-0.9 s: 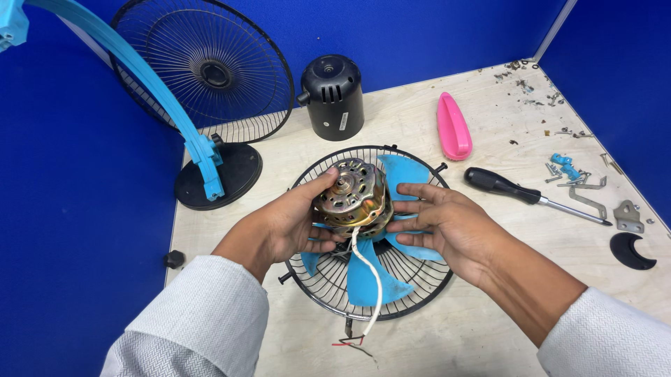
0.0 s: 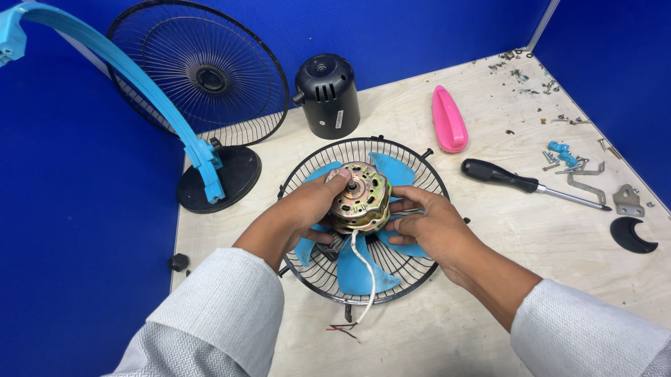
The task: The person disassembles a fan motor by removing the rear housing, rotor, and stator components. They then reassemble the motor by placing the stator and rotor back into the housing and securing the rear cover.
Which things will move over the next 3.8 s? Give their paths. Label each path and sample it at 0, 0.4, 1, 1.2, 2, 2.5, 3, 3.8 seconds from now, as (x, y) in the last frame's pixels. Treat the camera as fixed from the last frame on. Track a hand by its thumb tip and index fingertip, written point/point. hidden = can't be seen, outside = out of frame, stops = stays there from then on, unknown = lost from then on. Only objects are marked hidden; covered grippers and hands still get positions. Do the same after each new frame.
metal fan motor with blue blades and white wire: (359, 201) (358, 201) (358, 200) (359, 200) (361, 203) (344, 188) (338, 187) (334, 190)
left hand: (343, 171)/(343, 179) (341, 175)/(338, 178) (334, 181)/(327, 185) (335, 181)/(327, 186) (348, 173)/(346, 197) (308, 164)/(341, 179) (298, 168)/(337, 185) (291, 175)/(335, 187)
right hand: (394, 221)/(388, 194) (395, 209)/(384, 192) (390, 183)/(380, 177) (391, 183)/(379, 176) (384, 170)/(379, 195) (391, 157)/(377, 157) (382, 192)/(363, 168) (391, 204)/(376, 150)

